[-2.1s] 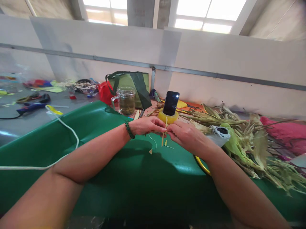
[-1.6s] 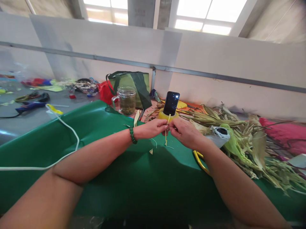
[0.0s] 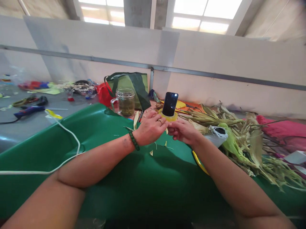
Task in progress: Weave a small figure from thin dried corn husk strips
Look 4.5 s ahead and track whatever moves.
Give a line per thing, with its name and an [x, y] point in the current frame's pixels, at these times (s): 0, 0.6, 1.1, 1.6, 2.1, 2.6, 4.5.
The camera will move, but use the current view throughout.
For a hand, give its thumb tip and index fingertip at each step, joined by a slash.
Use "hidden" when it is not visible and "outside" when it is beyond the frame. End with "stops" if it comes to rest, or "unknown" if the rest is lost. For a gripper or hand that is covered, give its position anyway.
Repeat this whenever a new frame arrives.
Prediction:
small woven corn husk figure: [167, 125] [165, 120] [151, 107] [157, 113] [158, 114] [161, 113] [155, 102]
thin white thread: hidden hidden hidden hidden [221, 111] [253, 88] [238, 113]
left hand: [165, 124]/[166, 125] [162, 118]/[164, 119] [154, 106]/[153, 105] [161, 111]/[160, 112] [163, 113]/[161, 114] [166, 113]/[164, 116] [153, 103]/[154, 103]
right hand: [167, 125]/[173, 127] [171, 122]/[168, 121] [158, 145]/[155, 149] [202, 128]/[202, 127] [211, 108]/[213, 114] [264, 61]/[268, 63] [248, 105]/[246, 105]

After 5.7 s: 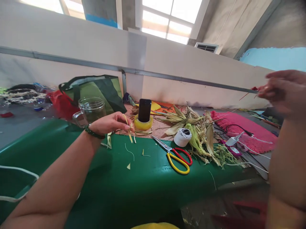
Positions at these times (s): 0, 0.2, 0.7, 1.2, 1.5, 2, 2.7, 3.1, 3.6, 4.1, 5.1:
small woven corn husk figure: [131, 128] [137, 127] [143, 126] [146, 126] [148, 128] [129, 129] [139, 134] [138, 131] [131, 129] [130, 129] [131, 132]
thin white thread: [188, 120] [186, 122] [156, 116] [155, 119] [157, 122] [156, 132] [154, 148] [152, 147] [148, 147] [144, 145] [186, 119]
left hand: [132, 131]/[131, 131] [141, 127]/[140, 129] [147, 127]/[146, 128] [150, 126]/[149, 126] [153, 130]/[152, 128] [136, 130]/[134, 127] [145, 136]/[145, 134] [144, 133]/[143, 131] [135, 130]/[134, 128] [134, 129]/[132, 129] [135, 132]/[133, 131]

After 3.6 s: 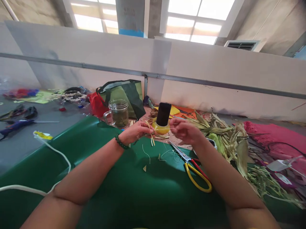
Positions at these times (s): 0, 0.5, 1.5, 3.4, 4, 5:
small woven corn husk figure: [151, 132] [150, 132] [150, 134] [151, 132] [158, 137] [157, 137]
thin white thread: [167, 152] [163, 150] [214, 129] [164, 147] [173, 153] [172, 155]
left hand: [155, 133]/[154, 131] [153, 132]/[152, 132] [154, 135]/[152, 134] [156, 130]/[154, 129] [162, 136]/[160, 137] [163, 137]/[160, 138]
right hand: [175, 130]/[170, 124] [193, 154]/[185, 157] [212, 121]/[206, 110] [219, 108]/[215, 101] [165, 131]/[160, 126] [160, 135]/[161, 139]

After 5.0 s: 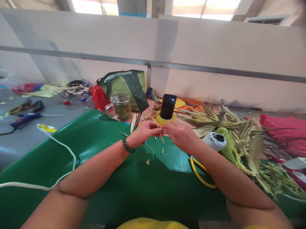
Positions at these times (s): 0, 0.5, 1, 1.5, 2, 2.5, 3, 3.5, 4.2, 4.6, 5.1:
left hand: [167, 130]/[163, 132] [167, 134]/[164, 133] [165, 134]/[162, 133] [164, 134]/[162, 134] [159, 130]/[162, 130] [159, 129]/[159, 132] [158, 125]/[159, 126] [164, 129]/[163, 129] [165, 131]/[162, 130] [160, 127]/[158, 128] [160, 124]/[158, 124]
right hand: [164, 129]/[165, 132] [162, 132]/[166, 134] [164, 131]/[166, 136] [164, 132]/[167, 137] [159, 127]/[167, 130] [163, 130]/[163, 133] [160, 130]/[159, 134] [161, 123]/[162, 126] [161, 124]/[161, 128] [161, 129]/[158, 132] [161, 131]/[158, 134]

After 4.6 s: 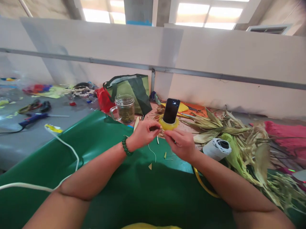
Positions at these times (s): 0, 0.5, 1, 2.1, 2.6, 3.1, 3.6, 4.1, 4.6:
left hand: [164, 131]/[162, 132] [164, 128]/[162, 128] [166, 130]/[164, 131] [168, 136]/[165, 137] [169, 135]/[168, 135] [169, 134]/[168, 135] [161, 131]/[166, 129] [162, 131]/[165, 129] [160, 128]/[160, 131]

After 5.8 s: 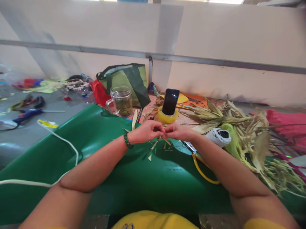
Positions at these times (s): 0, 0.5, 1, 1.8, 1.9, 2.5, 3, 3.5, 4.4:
small woven corn husk figure: [161, 138] [159, 148] stops
thin white thread: [176, 146] [164, 141] [162, 145] [164, 143] [161, 147] [164, 141] [161, 146] stops
left hand: [163, 134]/[164, 136] [161, 144]/[159, 144] [162, 147]/[160, 144] stops
right hand: [162, 138]/[165, 140] [165, 139]/[165, 143] [164, 143]/[164, 146] [166, 138]/[165, 138] [164, 144]/[163, 145] [169, 135]/[168, 136] [162, 144]/[161, 146] [163, 145]/[161, 147] [163, 147]/[160, 149]

